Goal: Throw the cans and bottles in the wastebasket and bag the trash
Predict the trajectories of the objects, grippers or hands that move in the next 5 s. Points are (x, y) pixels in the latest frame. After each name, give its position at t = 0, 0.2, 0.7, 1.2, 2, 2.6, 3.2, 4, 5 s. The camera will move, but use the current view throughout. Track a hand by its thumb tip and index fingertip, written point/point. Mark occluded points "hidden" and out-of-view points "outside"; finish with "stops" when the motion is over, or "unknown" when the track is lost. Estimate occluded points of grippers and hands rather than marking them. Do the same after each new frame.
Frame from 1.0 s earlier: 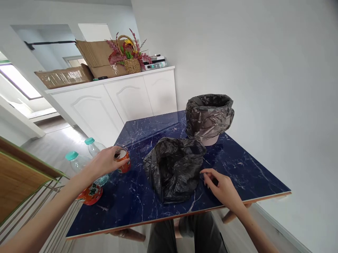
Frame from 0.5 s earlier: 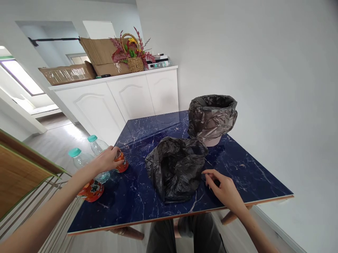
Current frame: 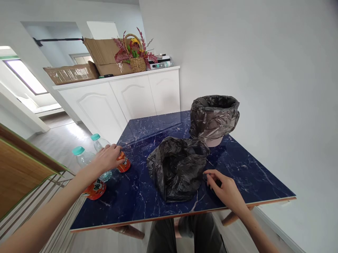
black plastic trash bag: (177, 168) (177, 168) (179, 168) (182, 171) (203, 203) (179, 192) (185, 195) (180, 195) (173, 194)
left hand: (124, 158)/(122, 150) (142, 155)/(140, 147) (162, 149)/(156, 156) (175, 195)/(166, 190) (176, 169)/(176, 167) (150, 166)/(141, 162) (145, 164)/(153, 171) (143, 182)/(146, 172) (152, 189)/(149, 168)
right hand: (207, 176)/(203, 174) (207, 175)/(204, 174) (208, 176)/(204, 173) (187, 187)/(185, 185) (219, 204)/(213, 186) (208, 179)/(208, 163) (211, 167)/(214, 158) (205, 177)/(203, 161) (167, 184)/(167, 165)

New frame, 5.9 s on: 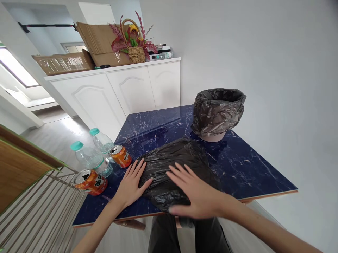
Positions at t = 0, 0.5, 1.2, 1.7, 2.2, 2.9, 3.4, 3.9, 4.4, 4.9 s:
black plastic trash bag: (172, 172) (175, 171) (174, 176) (174, 181) (177, 178) (177, 172) (169, 177) (169, 181) (175, 180) (184, 168)
left hand: (151, 181)/(148, 162) (150, 182)/(146, 163) (149, 184)/(149, 164) (147, 214)/(150, 185) (148, 214)/(150, 208) (135, 190)/(133, 179) (135, 190)/(132, 181) (130, 202)/(125, 206) (134, 205)/(128, 188) (183, 184)/(186, 169)
right hand: (173, 213)/(166, 173) (221, 195)/(199, 177) (172, 223)/(169, 184) (224, 207)/(203, 199) (214, 163)/(210, 156) (151, 179)/(151, 163) (173, 154)/(171, 148) (167, 166)/(159, 163) (153, 203)/(150, 178) (191, 158)/(192, 144)

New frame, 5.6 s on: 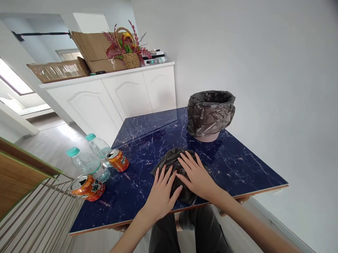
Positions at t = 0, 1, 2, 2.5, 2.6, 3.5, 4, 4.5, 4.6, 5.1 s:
black plastic trash bag: (178, 173) (193, 181) (184, 175) (186, 175) (186, 176) (227, 152) (233, 151) stops
left hand: (179, 189)/(179, 171) (176, 175)/(173, 180) (168, 166)/(167, 158) (162, 165)/(162, 159) (162, 165)/(161, 159) (164, 166)/(161, 160) (165, 166)/(162, 161) (168, 183)/(168, 172) (164, 188)/(165, 173) (161, 190)/(162, 177)
right hand: (178, 176)/(176, 161) (212, 175)/(208, 174) (182, 184)/(180, 169) (183, 196)/(178, 188) (181, 202)/(178, 192) (235, 163)/(231, 157) (216, 157)/(219, 146) (191, 177)/(188, 163) stops

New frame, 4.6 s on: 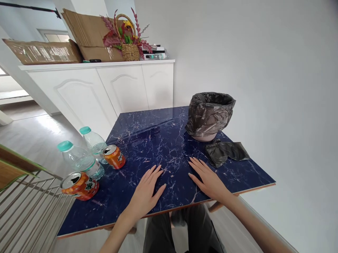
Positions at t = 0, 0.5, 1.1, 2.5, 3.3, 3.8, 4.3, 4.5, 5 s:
wastebasket with black liner: (210, 116) (210, 116) (210, 116) (210, 116) (206, 114) (189, 132) (184, 142) stops
left hand: (164, 186)/(165, 172) (160, 188)/(162, 175) (160, 189)/(161, 176) (154, 177)/(151, 166) (152, 179)/(151, 168) (152, 179)/(151, 168) (152, 180)/(152, 168) (152, 180)/(151, 168) (128, 170)/(128, 164)
right hand: (190, 175)/(187, 162) (191, 175)/(187, 163) (191, 176)/(188, 164) (192, 172)/(186, 161) (210, 107)/(213, 107) (193, 130)/(194, 132) (188, 148)/(187, 145) (200, 151)/(196, 135) (219, 158)/(214, 159)

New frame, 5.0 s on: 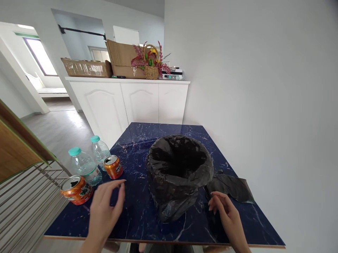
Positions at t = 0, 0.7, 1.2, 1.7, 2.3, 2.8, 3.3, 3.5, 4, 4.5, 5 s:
clear bottle with teal cap: (101, 153) (103, 153) (103, 132) (178, 132) (180, 151) (174, 156) (170, 170) (170, 170) (170, 170) (170, 170) hidden
clear bottle with teal cap: (86, 167) (86, 167) (86, 167) (86, 167) (86, 167) (86, 167) (86, 167) (86, 167) (82, 163) (162, 148) (179, 168)
left hand: (122, 187)/(123, 181) (100, 137)/(97, 136) (102, 119)/(95, 111) (169, 116)/(171, 87) (192, 143)/(198, 134) (180, 148)/(182, 142) (158, 137)/(157, 137) (109, 137)/(106, 132) (81, 150)/(82, 143) (137, 151)/(145, 130) (185, 166)/(194, 167)
right hand: (216, 196)/(211, 194) (209, 199)/(204, 198) stops

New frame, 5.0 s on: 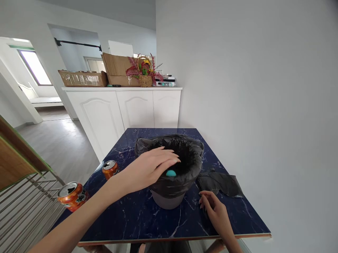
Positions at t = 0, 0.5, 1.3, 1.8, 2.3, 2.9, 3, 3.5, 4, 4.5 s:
orange soda can: (111, 170) (111, 170) (150, 142) (174, 162) (174, 162) (174, 162) (174, 162) hidden hidden hidden
orange soda can: (74, 197) (74, 197) (74, 197) (74, 197) (78, 196) (125, 152) (147, 147) (175, 163) stops
left hand: (173, 163)/(182, 165) (122, 158)/(116, 150) (149, 146)/(141, 123) (132, 147)/(126, 133) (84, 186)/(75, 180) (125, 155)/(114, 137) (148, 152)/(138, 133) (149, 146)/(145, 134) (131, 182)/(126, 174) (130, 196)/(127, 181)

